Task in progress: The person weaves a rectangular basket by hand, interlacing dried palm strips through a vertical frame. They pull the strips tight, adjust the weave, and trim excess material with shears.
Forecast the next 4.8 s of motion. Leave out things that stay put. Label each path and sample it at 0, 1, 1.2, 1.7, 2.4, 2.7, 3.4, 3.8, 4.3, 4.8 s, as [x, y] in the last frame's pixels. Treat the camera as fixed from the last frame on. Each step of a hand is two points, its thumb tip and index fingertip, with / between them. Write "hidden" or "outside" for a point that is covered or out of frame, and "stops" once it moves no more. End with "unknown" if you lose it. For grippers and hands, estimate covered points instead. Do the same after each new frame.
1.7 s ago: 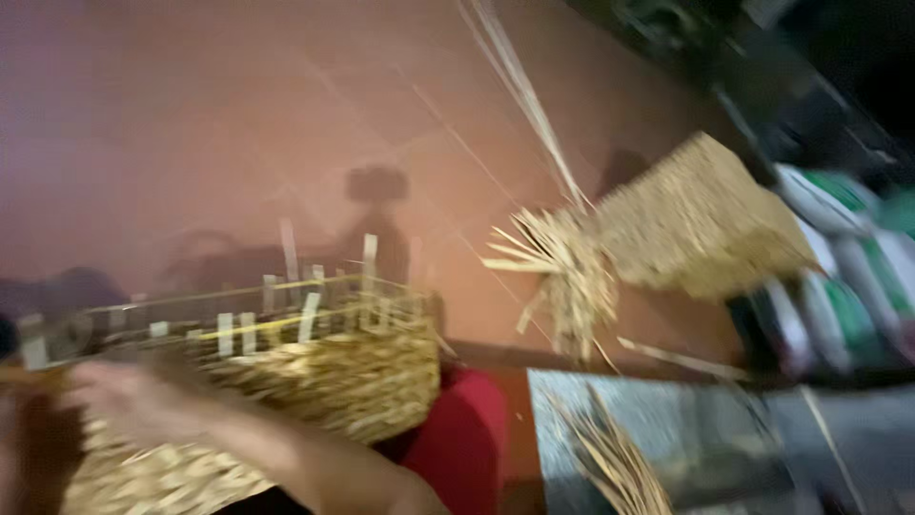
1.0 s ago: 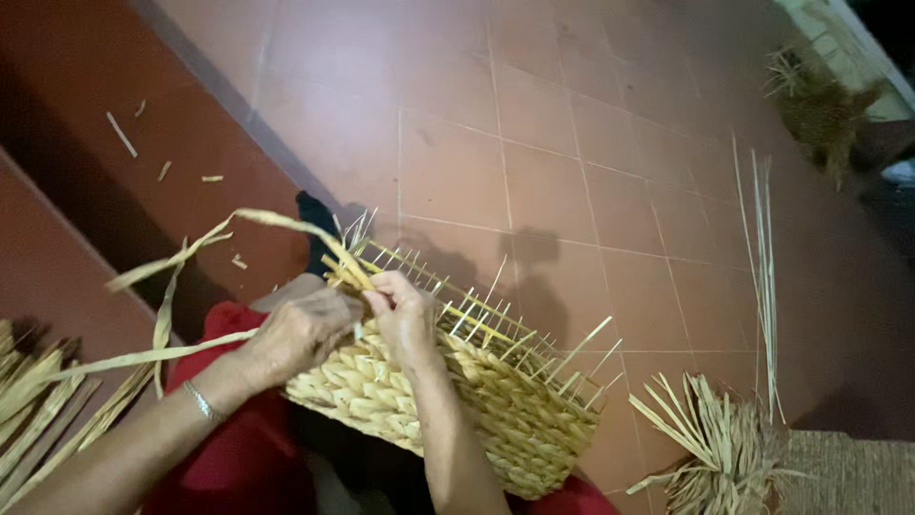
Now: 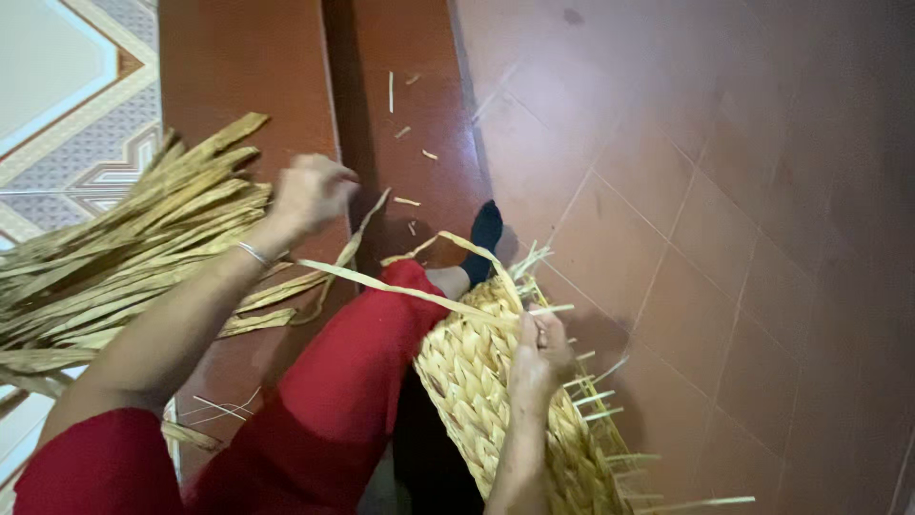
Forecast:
woven rectangular basket: [500, 401] [628, 382] [678, 380] [673, 347] [600, 311] [654, 255] [644, 266] [645, 269] [652, 264] [748, 307]
dried palm strip: hidden outside outside [518, 30] outside outside [494, 41] [509, 52] [531, 61] [657, 63]
left hand: [357, 184]/[355, 176] [471, 34]/[474, 19] [588, 119]/[599, 110] [613, 175]/[610, 155] [466, 130]/[474, 106] outside [571, 76]/[584, 90] [578, 82]/[603, 79] [594, 39]/[595, 58] outside
right hand: [527, 315]/[533, 309] [621, 208]/[629, 198] [641, 202]/[647, 193] [630, 187]/[636, 182] [570, 107]/[573, 86] [581, 103]/[588, 85] [577, 26]/[617, 35] [561, 15]/[581, 69] [763, 170]/[755, 156] outside

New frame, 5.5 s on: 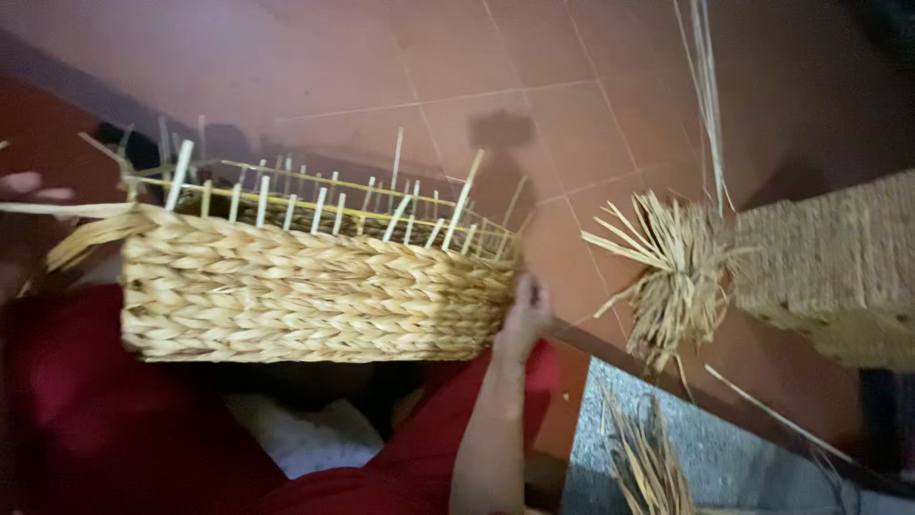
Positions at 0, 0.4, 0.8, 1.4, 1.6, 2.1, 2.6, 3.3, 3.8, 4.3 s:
woven rectangular basket: [317, 279] [320, 257] [312, 229] [177, 221] [193, 237] [209, 271] [174, 258] [193, 292] [138, 337] [49, 385]
dried palm strip: [86, 240] [93, 207] [99, 181] outside outside outside outside [110, 287] [58, 342] outside
right hand: [536, 284]/[535, 281] [498, 250]/[506, 245] [469, 226]/[480, 219] [27, 143]/[8, 124] [53, 153]/[50, 144] [77, 189]/[98, 187] [150, 166]/[164, 171] [329, 233]/[318, 218] [277, 290]/[269, 277] [220, 320]/[213, 307]

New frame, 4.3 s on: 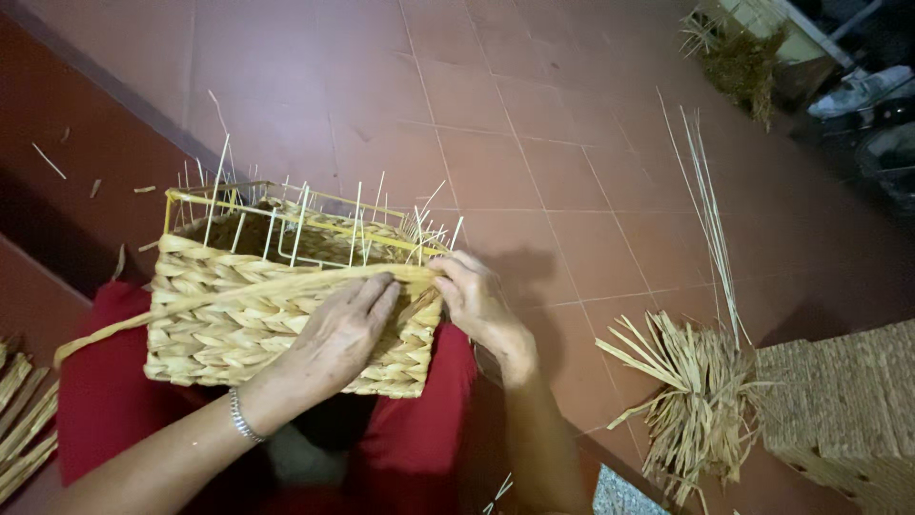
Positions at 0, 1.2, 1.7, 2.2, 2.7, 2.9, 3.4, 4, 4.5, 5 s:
woven rectangular basket: [297, 300] [318, 269] [339, 261] [334, 258] [330, 259] [340, 251] [332, 262] [357, 250] [371, 254] [379, 268]
dried palm strip: [243, 293] [292, 204] [277, 217] [287, 251] [287, 238] [284, 240] [269, 251] [288, 303] [289, 293] [281, 311]
left hand: [382, 331]/[396, 287] [424, 280]/[437, 283] [336, 246]/[360, 233] [395, 280]/[375, 258] [389, 267]/[396, 243] [406, 240]/[415, 207] [440, 232]/[428, 222] [446, 274]/[456, 249] [400, 258]/[413, 236] [390, 290]/[386, 249]
right hand: [436, 279]/[434, 266] [453, 246]/[453, 240] [463, 237]/[460, 238] [451, 230]/[469, 222] [456, 260]/[446, 232] [448, 246]/[446, 231] [463, 241]/[457, 226] [458, 223]/[453, 220] [468, 225]/[470, 226] [468, 230]/[485, 226]

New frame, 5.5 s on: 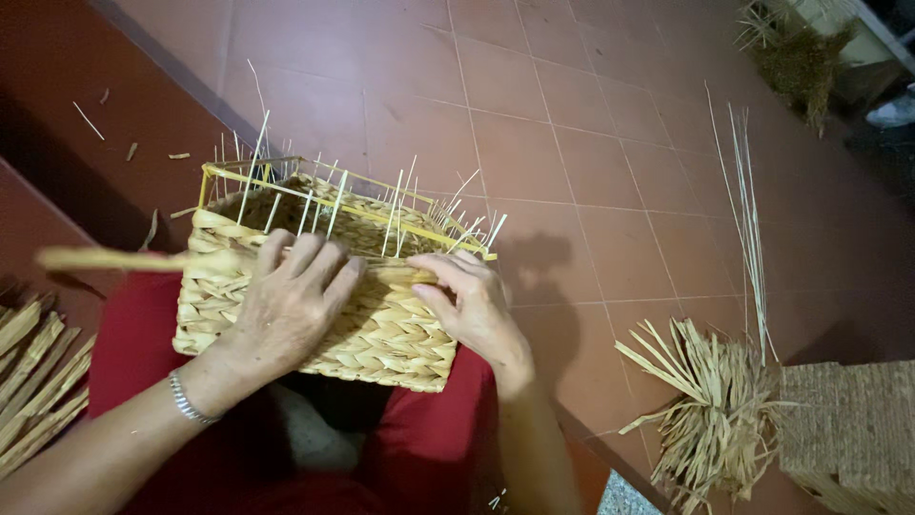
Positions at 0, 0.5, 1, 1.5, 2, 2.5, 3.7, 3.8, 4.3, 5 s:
woven rectangular basket: [326, 289] [298, 285] [292, 287] [298, 288] [311, 274] [298, 283] [281, 270] [281, 275] [311, 286] [313, 278]
dried palm strip: [214, 262] [176, 185] [222, 215] [171, 244] [145, 233] [173, 260] [92, 354] [252, 317] [255, 341] [222, 347]
left hand: [339, 288]/[351, 257] [369, 245]/[362, 235] [376, 300]/[366, 307] [275, 279]/[289, 256] [269, 253]/[267, 231] [283, 291]/[299, 259] [320, 293]/[323, 265] [286, 270]/[286, 225] [269, 286]/[250, 282] [20, 207]/[17, 218]
right hand: [420, 289]/[418, 268] [406, 261]/[405, 250] [382, 261]/[375, 254] [385, 258]/[384, 259] [392, 240]/[400, 241] [378, 264]/[365, 249] [343, 246]/[341, 242] [346, 256]/[341, 248] [372, 247]/[373, 251] [380, 243]/[389, 218]

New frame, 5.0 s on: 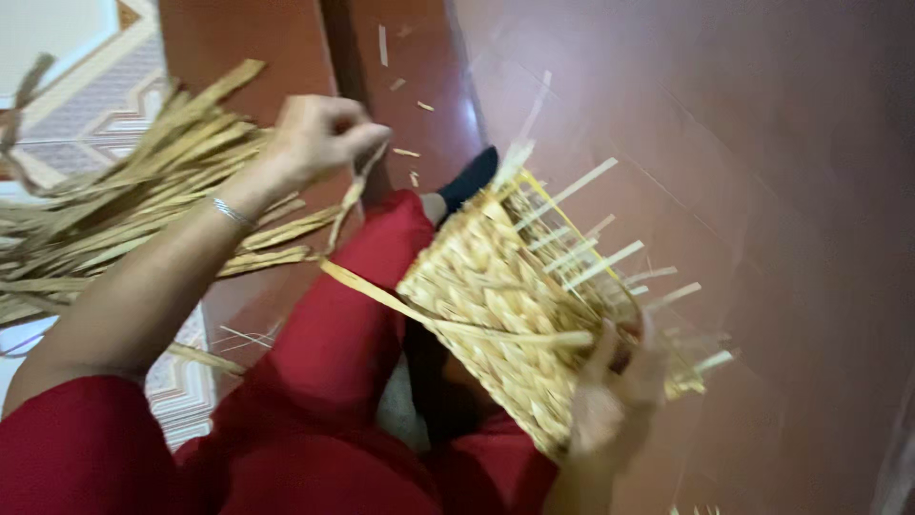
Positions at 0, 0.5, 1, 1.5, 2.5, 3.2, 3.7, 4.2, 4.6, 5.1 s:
woven rectangular basket: [529, 315] [493, 298] [498, 297] [506, 294] [558, 335] [617, 367] [657, 347] [659, 359] [654, 381] [655, 363]
dried palm strip: [429, 320] [396, 304] [405, 305] [407, 298] [431, 349] [496, 376] [575, 383] [661, 391] [554, 386] [327, 328]
dried palm strip: hidden hidden [229, 128] [237, 146] [215, 208] [292, 294] [195, 256] [325, 301] [426, 211] [434, 233]
left hand: [377, 135]/[365, 138] [202, 162]/[200, 157] [215, 142]/[210, 103] [214, 159]/[217, 161] [403, 209]/[443, 182] [491, 328]/[496, 325] [488, 378]/[519, 323] [568, 380]/[600, 373] [668, 333]/[674, 305] [725, 384]/[730, 367]
right hand: [608, 327]/[634, 315] [593, 304]/[628, 286] [597, 308]/[642, 293] [605, 297]/[643, 282] [674, 362]/[717, 342] [646, 417]/[646, 402] [643, 401]/[625, 409] [692, 439]/[671, 431] [740, 415]/[771, 388] [751, 440]/[784, 439]

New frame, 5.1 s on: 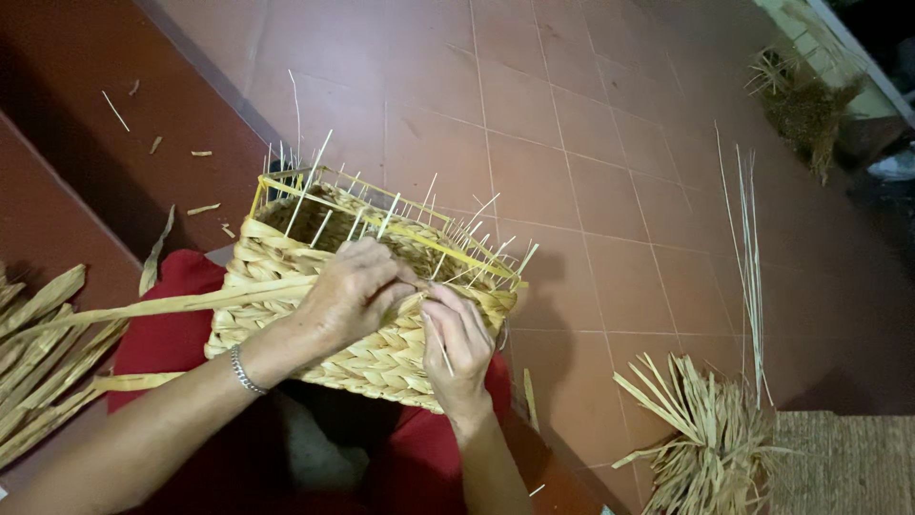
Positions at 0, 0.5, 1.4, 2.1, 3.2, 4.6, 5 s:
woven rectangular basket: [365, 300] [360, 304] [351, 295] [354, 273] [356, 262] [315, 282] [309, 298]
dried palm strip: [150, 381] [152, 382] [225, 252] [348, 339] [360, 299] [319, 234] [329, 262]
dried palm strip: [200, 302] [196, 314] [203, 306] [197, 292] [247, 259] [204, 302] [180, 314]
left hand: [410, 290]/[405, 281] [383, 319]/[400, 287] [90, 218]/[118, 192] [365, 311]/[383, 273] [376, 243]/[390, 250] [283, 169]/[288, 134] [331, 258]/[324, 250]
right hand: [426, 310]/[430, 302] [425, 278]/[432, 264] [387, 297]/[381, 272] [401, 287]/[405, 255] [401, 276]/[396, 232] [365, 285]/[372, 276] [353, 290]/[362, 277]

